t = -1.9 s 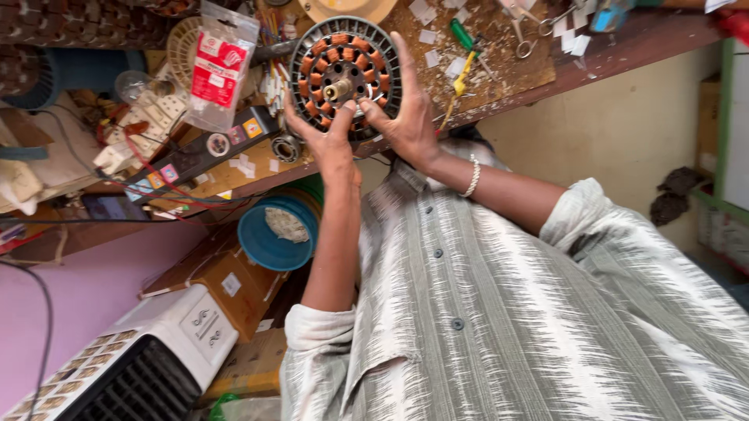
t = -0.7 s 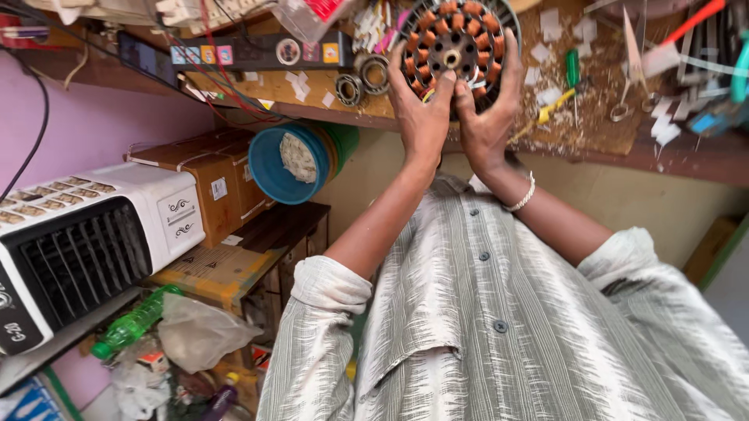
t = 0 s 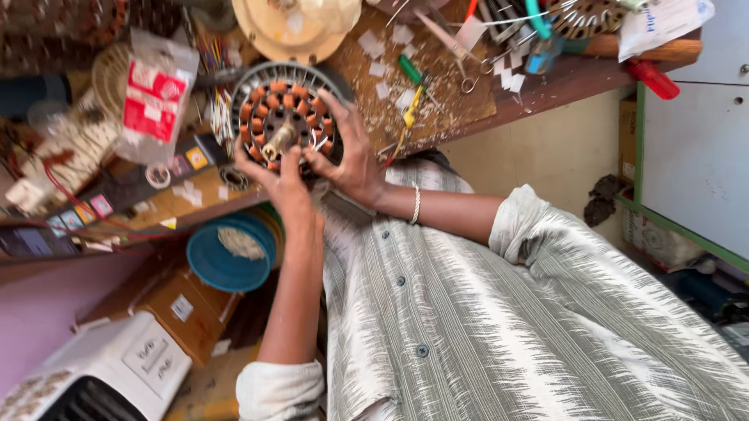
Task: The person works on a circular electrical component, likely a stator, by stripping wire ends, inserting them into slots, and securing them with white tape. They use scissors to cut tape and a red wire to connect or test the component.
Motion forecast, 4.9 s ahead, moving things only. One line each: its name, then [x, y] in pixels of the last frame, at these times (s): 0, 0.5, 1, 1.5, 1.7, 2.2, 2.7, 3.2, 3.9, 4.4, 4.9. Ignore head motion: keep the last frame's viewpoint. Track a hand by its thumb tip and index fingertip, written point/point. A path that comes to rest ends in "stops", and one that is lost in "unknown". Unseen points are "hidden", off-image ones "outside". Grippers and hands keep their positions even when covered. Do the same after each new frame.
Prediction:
round stator with copper coils: [287, 126] [295, 129] [323, 143] stops
short red wire: hidden hidden hidden hidden hidden [417, 184] [443, 174] [457, 177] [416, 196] [389, 189] [484, 109]
left hand: [295, 150]/[240, 133] [307, 156]/[248, 134] [282, 215]/[237, 212] [375, 258]/[364, 234] [412, 248]/[387, 204] [383, 210]/[377, 199] [396, 224]/[384, 222] [396, 225]/[385, 192] [369, 230]/[359, 225] [351, 221]/[345, 215] [318, 211]/[314, 214]
right hand: [303, 153]/[327, 90] [377, 90]/[377, 73] unknown

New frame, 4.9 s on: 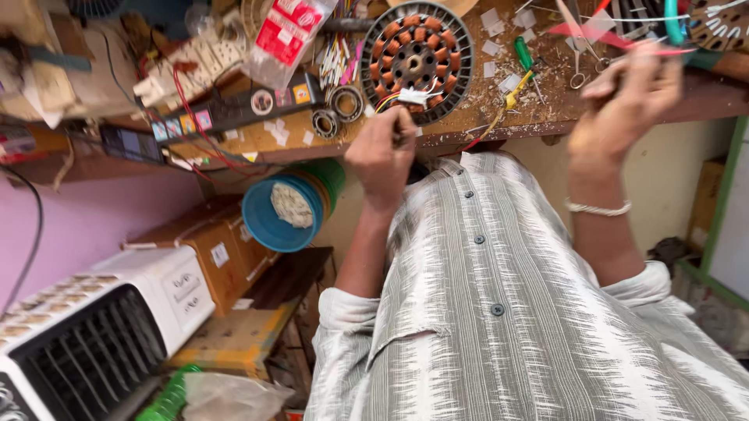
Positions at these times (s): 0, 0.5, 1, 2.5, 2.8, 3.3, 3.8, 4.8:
round stator with copper coils: [415, 62] [398, 42] [387, 30] [386, 62] stops
short red wire: [620, 42] [663, 41] [671, 16] outside [438, 31] [528, 62] [498, 104] [529, 145]
left hand: [414, 109]/[409, 109] [452, 52]/[435, 40] [431, 32]/[418, 39] [328, 183]/[338, 177] [299, 177]/[316, 170] [349, 146]/[341, 123] [406, 149]/[413, 150] [455, 161]/[462, 163]
right hand: [642, 46]/[632, 57] [690, 44]/[672, 55] [705, 26]/[683, 49] outside [463, 35]/[476, 34] [552, 64]/[574, 57] [522, 98]/[533, 83] [512, 132]/[524, 127]

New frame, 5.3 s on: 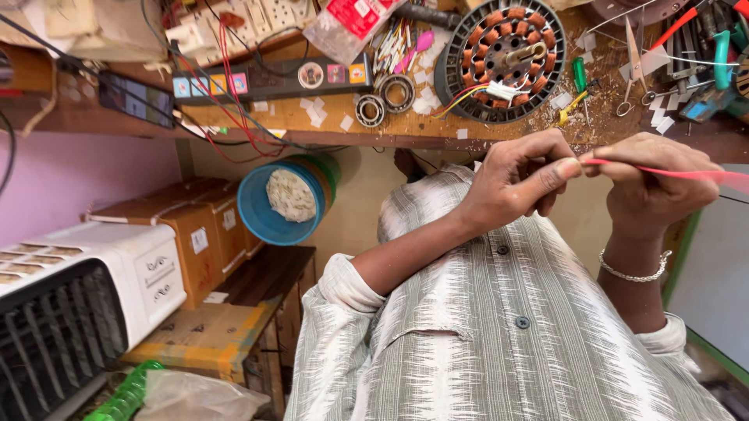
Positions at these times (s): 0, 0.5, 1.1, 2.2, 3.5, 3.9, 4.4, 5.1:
short red wire: [667, 172] [712, 175] outside [718, 117] [682, 77] [601, 54] [559, 74] [543, 65]
left hand: [574, 166]/[575, 179] [612, 164]/[608, 177] [622, 146]/[617, 160] [534, 133]/[525, 149] [357, 141]/[365, 128] [344, 157]/[350, 149] [336, 150]/[343, 145] [358, 148]/[363, 143]
right hand: [613, 157]/[609, 149] [686, 183]/[661, 156] [699, 155]/[688, 138] outside [744, 60]/[738, 60] [631, 56]/[630, 46] [557, 62]/[558, 65] [553, 65]/[540, 61]

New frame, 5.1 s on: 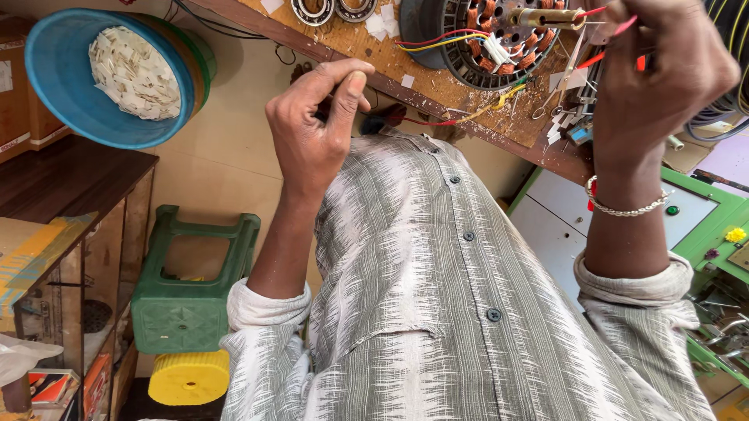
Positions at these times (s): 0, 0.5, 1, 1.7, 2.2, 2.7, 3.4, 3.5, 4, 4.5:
round stator with copper coils: [508, 23] [508, 23] [513, 24] [519, 29] [526, 33] [511, 35] [493, 37] stops
short red wire: [620, 23] [610, 34] [609, 28] [606, 19] [582, 20] [517, 40] [441, 49] [445, 47] [506, 35] [489, 38]
left hand: [361, 72]/[366, 67] [457, 49]/[455, 38] [478, 15]/outside [494, 29]/[502, 6] [505, 35]/[503, 22] unknown
right hand: [628, 28]/[624, 17] [597, 26]/[598, 21] [591, 25]/[602, 24] [579, 27]/[604, 32] [581, 29]/[595, 31] [517, 32]/[522, 21] [519, 19]/outside [499, 33]/[484, 6] [519, 18]/[525, 8] outside

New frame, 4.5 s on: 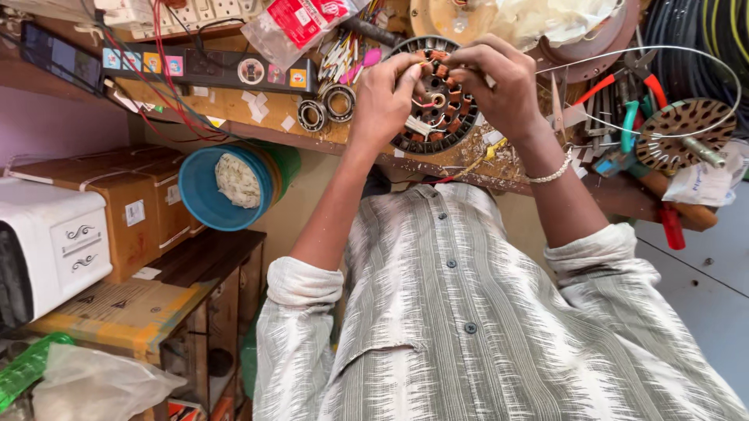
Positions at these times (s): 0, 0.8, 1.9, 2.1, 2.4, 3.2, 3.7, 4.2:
left hand: [416, 67]/[426, 59] [361, 55]/[367, 44] [421, 87]/[422, 73] [428, 83]/[430, 66] [428, 87]/[427, 73] [427, 92]/[432, 75] [422, 97]/[431, 78] [414, 92]/[422, 71]
right hand: [449, 72]/[452, 58] [418, 87]/[401, 74] [431, 74]/[439, 80] [446, 61]/[444, 64] [439, 89]/[443, 77] [447, 80]/[444, 85] [444, 88]/[445, 83] [434, 80]/[439, 78]

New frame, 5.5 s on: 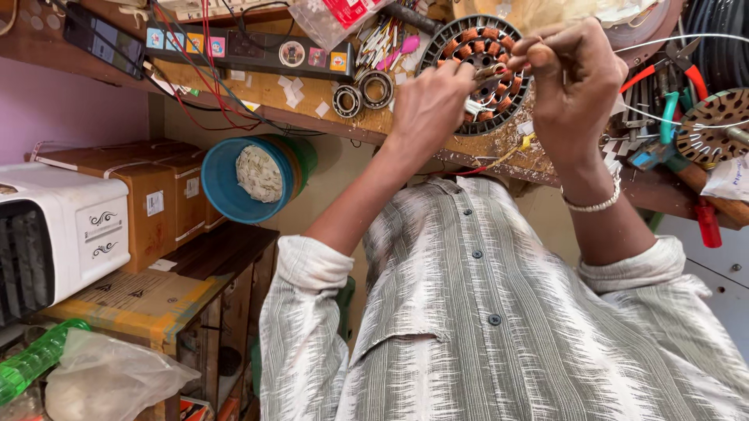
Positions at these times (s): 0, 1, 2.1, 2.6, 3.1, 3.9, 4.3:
round stator with copper coils: [480, 77] [473, 78] [456, 74] [459, 76] [447, 80] [450, 86] [456, 91]
short red wire: [517, 67] [516, 57] [521, 56] [668, 13] hidden hidden hidden
left hand: [454, 82]/[456, 78] [450, 93]/[446, 85] [453, 92]/[441, 75] [446, 86]/[445, 82] [438, 89]/[422, 90] [424, 88]/[422, 68] [444, 70]/[442, 63]
right hand: [540, 44]/[543, 52] [518, 45]/[520, 45] [540, 40]/[539, 40] [537, 20]/[544, 25] [488, 33]/[496, 23] [460, 82]/[458, 70] [464, 84]/[469, 79]

